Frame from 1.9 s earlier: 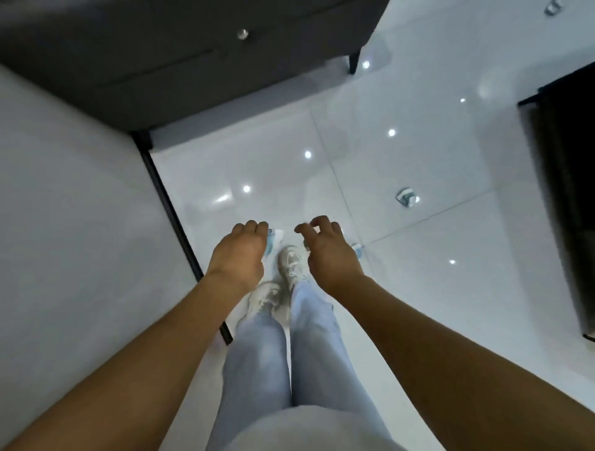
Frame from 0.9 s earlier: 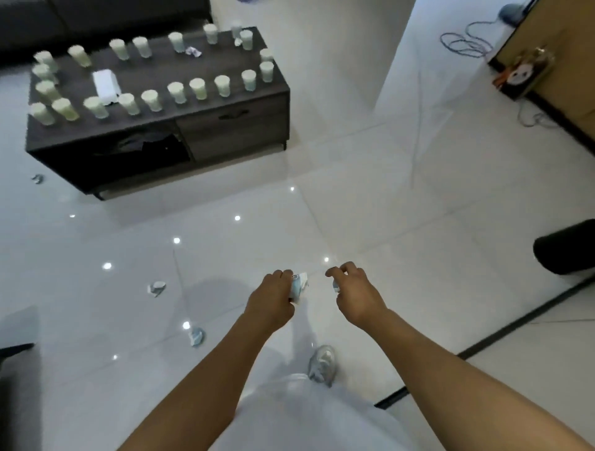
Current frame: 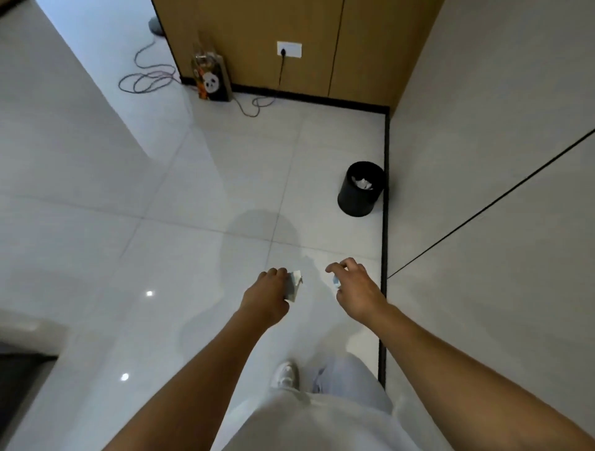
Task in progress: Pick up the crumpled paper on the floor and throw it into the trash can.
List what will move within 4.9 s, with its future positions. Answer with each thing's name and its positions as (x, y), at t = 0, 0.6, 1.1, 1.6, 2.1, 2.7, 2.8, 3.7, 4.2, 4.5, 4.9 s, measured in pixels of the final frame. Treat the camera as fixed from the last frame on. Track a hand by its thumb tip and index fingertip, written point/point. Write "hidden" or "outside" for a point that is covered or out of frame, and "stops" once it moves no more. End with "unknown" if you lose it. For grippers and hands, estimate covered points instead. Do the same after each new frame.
crumpled blue and white paper cup: (294, 285) (361, 148) (367, 103) (366, 123) (380, 137) hidden hidden hidden hidden hidden hidden
crumpled blue and white paper cup: (337, 281) (394, 155) (398, 118) (383, 127) hidden hidden hidden hidden hidden hidden hidden
left hand: (280, 296)/(285, 273) (353, 154)/(355, 142) (362, 107)/(364, 100) (363, 123)/(362, 120) (379, 142)/(372, 137) (357, 104)/(350, 105) (348, 101)/(340, 102) (243, 282)/(235, 294) outside outside outside
right hand: (347, 287)/(326, 268) (398, 159)/(387, 148) (400, 119)/(394, 111) (384, 130)/(384, 122) (397, 147)/(398, 142) (366, 105)/(359, 101) (358, 100)/(348, 96) (235, 254)/(219, 262) (121, 406)/(107, 426) outside outside

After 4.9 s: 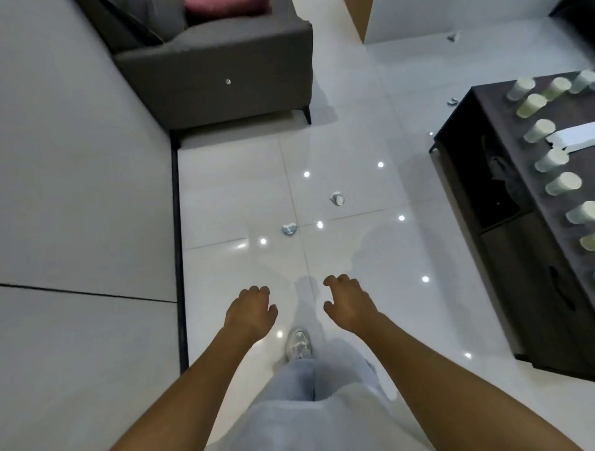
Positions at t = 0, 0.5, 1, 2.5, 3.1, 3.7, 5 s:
crumpled blue and white paper cup: (289, 229) (289, 229) (289, 229) (290, 196) (306, 155) (330, 152) (353, 144)
crumpled blue and white paper cup: (337, 199) (337, 199) (337, 199) (337, 199) (337, 199) (337, 199) (360, 152)
left hand: (274, 300)/(266, 291) (280, 176)/(275, 175) (281, 147)/(281, 151) (296, 184)/(297, 185) (309, 142)/(309, 144) (331, 142)/(333, 144) (356, 132)/(358, 135)
right hand: (330, 299)/(328, 279) (317, 185)/(320, 179) (307, 165)/(315, 164) (290, 192)/(302, 183) (304, 153)/(321, 143) (340, 170)/(351, 166) (360, 155)/(367, 149)

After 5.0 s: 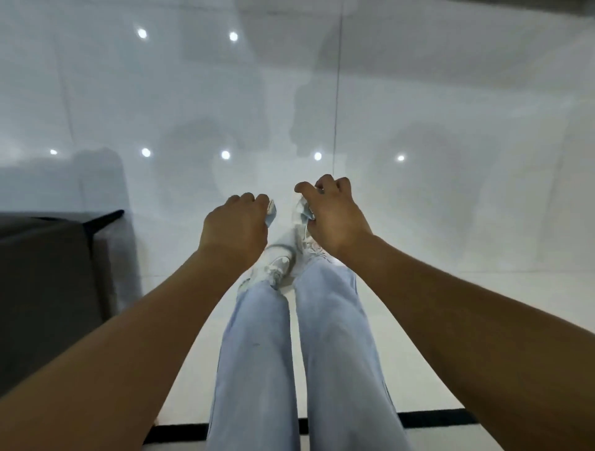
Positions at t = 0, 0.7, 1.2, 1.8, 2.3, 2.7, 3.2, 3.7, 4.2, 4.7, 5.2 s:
crumpled blue and white paper cup: (271, 212) outside outside outside outside outside outside outside outside hidden hidden
crumpled blue and white paper cup: (305, 208) outside outside outside outside outside outside outside hidden hidden hidden
right hand: (320, 214)/(298, 185) outside outside outside outside outside outside outside outside outside outside

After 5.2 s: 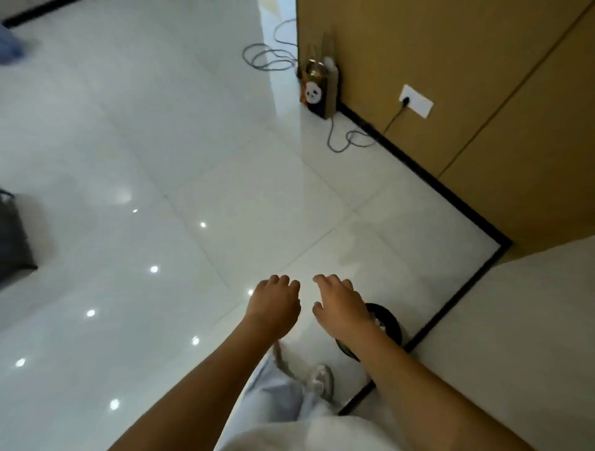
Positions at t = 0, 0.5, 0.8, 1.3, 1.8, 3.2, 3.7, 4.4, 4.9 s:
left hand: (297, 293)/(293, 287) outside outside outside outside outside outside outside outside
right hand: (317, 297)/(315, 273) (33, 385)/(29, 360) outside outside outside outside outside outside outside

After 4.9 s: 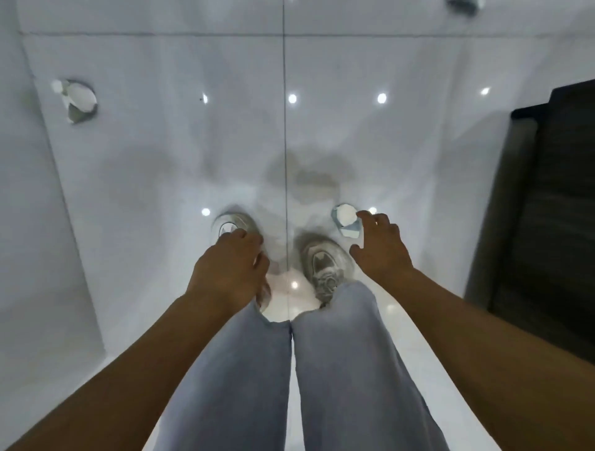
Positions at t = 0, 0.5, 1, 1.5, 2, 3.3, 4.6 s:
crumpled white and blue paper cup: (347, 220) (329, 216) (212, 213) outside outside hidden hidden
crumpled green and white paper cup: (77, 99) (77, 99) (77, 99) (77, 99) (77, 99) outside hidden
left hand: (265, 244)/(265, 235) (270, 214)/(271, 206) (202, 206)/(213, 192) outside outside unknown
right hand: (355, 243)/(361, 212) (326, 225)/(329, 205) (215, 238)/(195, 174) outside (20, 89)/outside unknown

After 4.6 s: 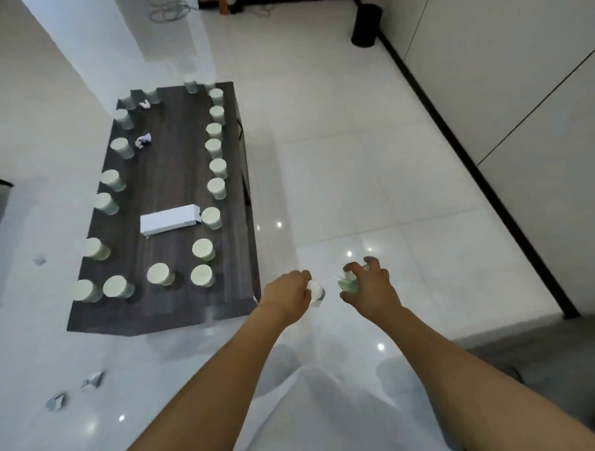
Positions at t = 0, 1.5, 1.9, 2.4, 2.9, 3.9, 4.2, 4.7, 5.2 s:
crumpled white and blue paper cup: (315, 293) (377, 8) outside outside outside outside outside hidden hidden
crumpled green and white paper cup: (349, 282) (394, 15) outside outside outside outside hidden hidden hidden
left hand: (307, 287)/(307, 282) (373, 3)/(373, 6) outside outside outside outside outside outside outside
right hand: (342, 293)/(345, 270) (395, 17)/(394, 11) outside outside outside outside outside outside outside

